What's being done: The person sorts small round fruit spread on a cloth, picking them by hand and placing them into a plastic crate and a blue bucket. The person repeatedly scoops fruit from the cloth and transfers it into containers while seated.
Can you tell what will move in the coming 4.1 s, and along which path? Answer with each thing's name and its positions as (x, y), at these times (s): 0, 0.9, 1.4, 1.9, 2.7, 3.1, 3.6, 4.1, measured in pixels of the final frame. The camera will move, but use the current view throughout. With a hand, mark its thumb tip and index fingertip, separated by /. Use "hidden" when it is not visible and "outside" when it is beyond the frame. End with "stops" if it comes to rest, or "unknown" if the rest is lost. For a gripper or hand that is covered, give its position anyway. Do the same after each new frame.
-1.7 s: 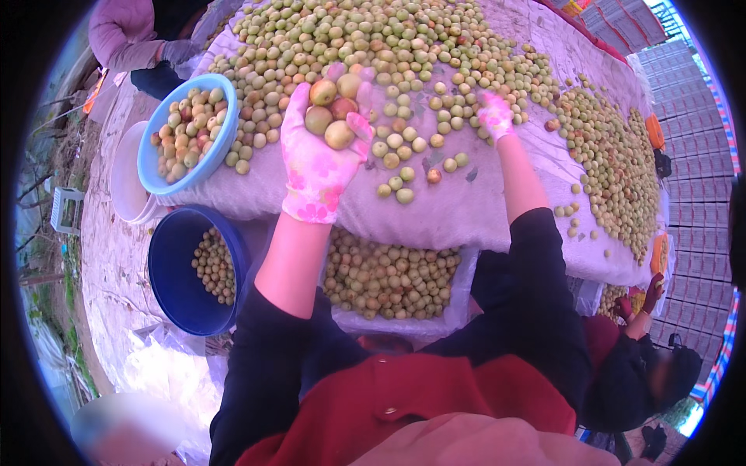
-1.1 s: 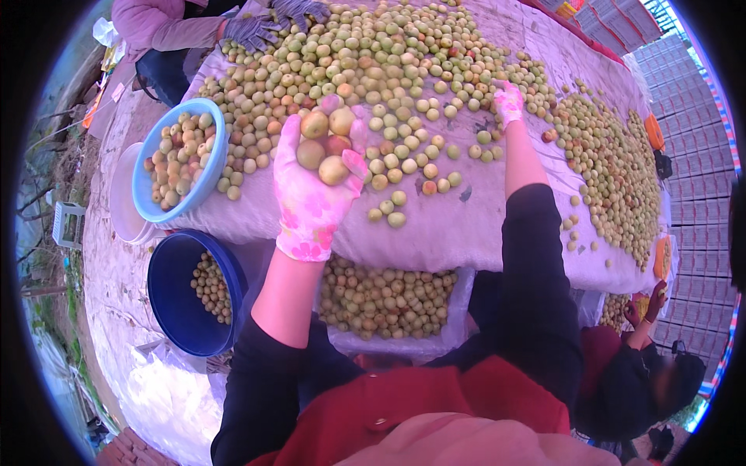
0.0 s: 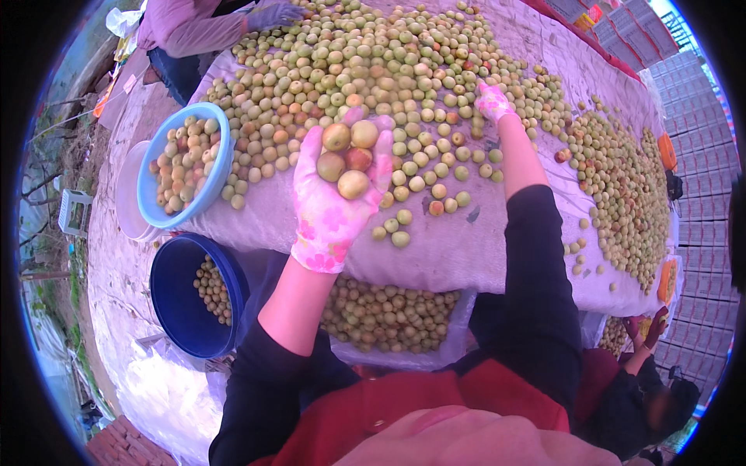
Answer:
plastic-lined crate of fruit: (390, 317) (390, 317) (390, 317) (390, 317) (388, 300) (388, 303) (388, 303) (389, 288)
handful of large yellow-red fruit: (347, 156) (347, 187) (192, 196) hidden hidden hidden hidden hidden
left hand: (314, 127)/(355, 109) (291, 164)/(333, 130) (163, 211)/(178, 176) (212, 286)/(208, 275) (226, 300)/(229, 302) (228, 302)/(232, 304) (226, 297)/(227, 297) (241, 307)/(238, 309)
right hand: (481, 98)/(480, 88) (383, 155)/(359, 125) (494, 225)/(473, 207) (497, 221)/(485, 205) (436, 274)/(443, 258) (376, 285)/(388, 265) (397, 333)/(389, 312) (444, 272)/(448, 257)

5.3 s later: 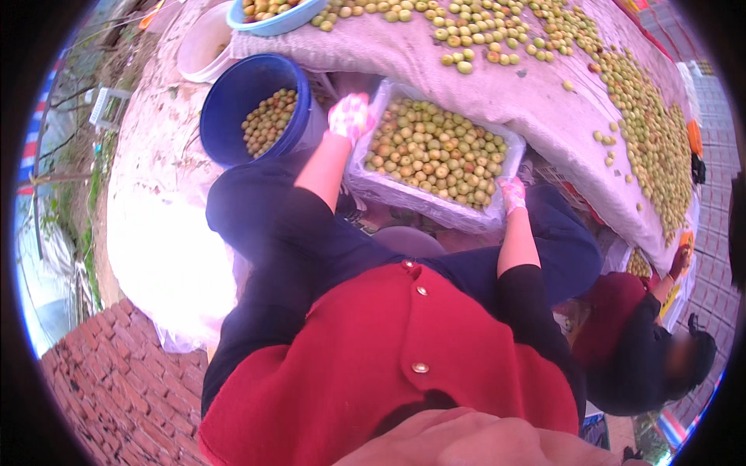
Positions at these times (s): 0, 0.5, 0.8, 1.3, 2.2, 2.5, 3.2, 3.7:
left hand: (370, 110)/(365, 105) (355, 131)/(350, 126) (366, 132)/(358, 125) (366, 131)/(357, 126) (361, 132)/(358, 132) (365, 133)/(361, 128) (376, 142)/(373, 138) (388, 136)/(381, 128)
right hand: (499, 178)/(503, 175) (493, 177)/(501, 179) (498, 177)/(502, 180) (498, 173)/(503, 177) (496, 177)/(504, 182) (497, 172)/(503, 179) (449, 135)/(461, 131) (469, 128)/(474, 119)

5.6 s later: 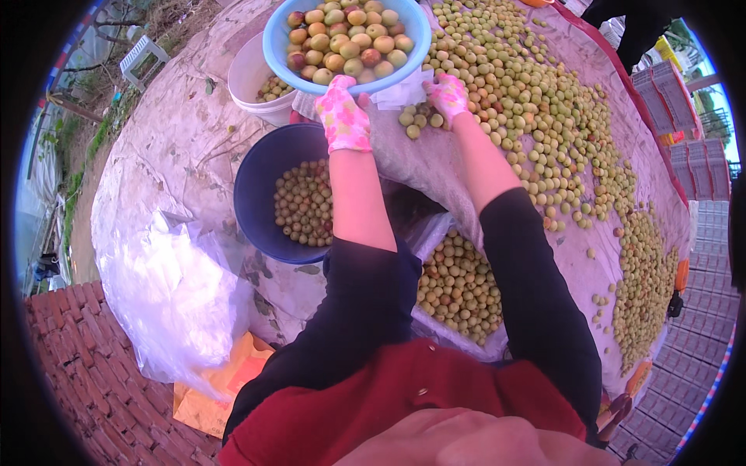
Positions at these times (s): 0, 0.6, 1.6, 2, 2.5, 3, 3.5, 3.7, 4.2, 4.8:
light blue basin of fruit: (347, 41) (352, 44) (375, 59) (379, 59) stops
white paper slip: (420, 84) (459, 71) (475, 122) (500, 278) (432, 269) stops
white paper slip: (423, 82) (462, 71) (481, 121) (503, 272) (465, 276) (483, 312) stops
left hand: (344, 76)/(346, 78) (352, 81)/(356, 82) (386, 94)/(381, 92) (365, 80)/(368, 76) (429, 168)/(404, 138) (482, 237)/(492, 216) (499, 231)/(504, 203) (504, 227)/(514, 204) (507, 225)/(515, 218) (508, 224)/(507, 218)
right hand: (421, 84)/(431, 84) (465, 83)/(461, 84) (487, 131)/(486, 139) (506, 272)/(503, 275) (469, 278)/(466, 273) (530, 290)/(535, 279) (509, 224)/(521, 210) (534, 221)/(542, 214) (526, 245)/(528, 235) (540, 201)/(547, 193)

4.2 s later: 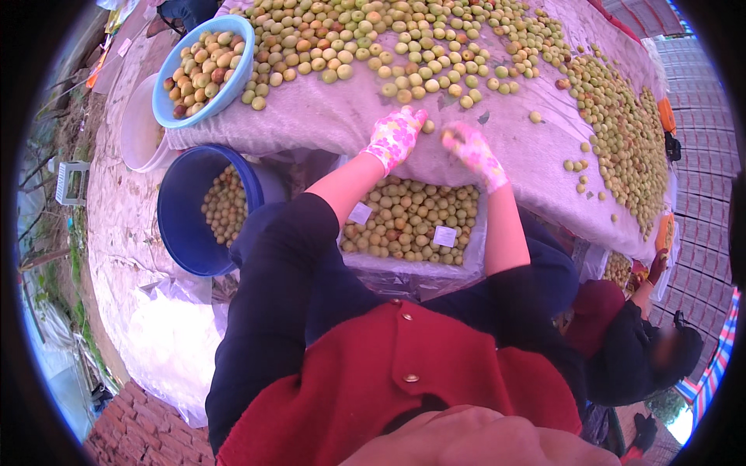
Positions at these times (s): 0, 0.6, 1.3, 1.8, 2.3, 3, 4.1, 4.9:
handful of small green fruit: hidden (455, 81) (421, 85) (449, 167) hidden hidden hidden hidden
handful of small green fruit: hidden hidden (396, 91) (405, 171) hidden hidden hidden hidden
left hand: (413, 132)/(420, 120) (415, 130)/(412, 124) (402, 104)/(403, 96) (421, 162)/(416, 146) (394, 93)/(399, 78) (356, 92)/(349, 83) (351, 117)/(342, 115) (353, 114)/(344, 114)
right hand: (443, 142)/(443, 130) (441, 90)/(447, 78) (413, 78)/(414, 76) (436, 148)/(432, 138) (424, 86)/(425, 73) (446, 54)/(449, 48) (375, 71)/(377, 56) (394, 121)/(387, 112)

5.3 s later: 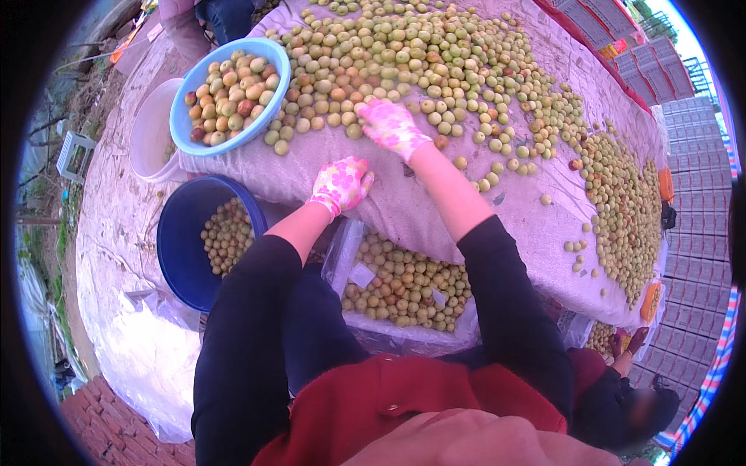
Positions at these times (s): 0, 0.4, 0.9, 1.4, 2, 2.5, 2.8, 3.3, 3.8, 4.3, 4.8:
right hand: (364, 129)/(364, 115) (425, 71)/(425, 66) (433, 85)/(438, 81) (431, 76)/(436, 67) (455, 128)/(456, 111) (433, 123)/(424, 111) (464, 74)/(466, 65) (450, 110)/(447, 101) (444, 189)/(437, 177) (439, 172)/(436, 156) (435, 125)/(439, 111)

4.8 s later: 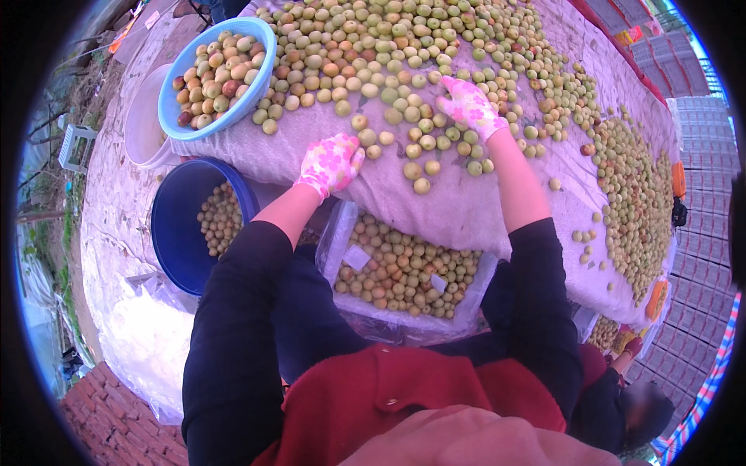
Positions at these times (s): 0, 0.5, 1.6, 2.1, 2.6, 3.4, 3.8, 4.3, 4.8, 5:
right hand: (436, 101)/(441, 86) (419, 145)/(420, 131) (475, 74)/(480, 62) (462, 60)/(465, 50) (379, 96)/(374, 83) (376, 76)/(375, 66) (418, 62)/(422, 51) (411, 74)/(417, 67) (338, 105)/(337, 95) (388, 89)/(395, 77)

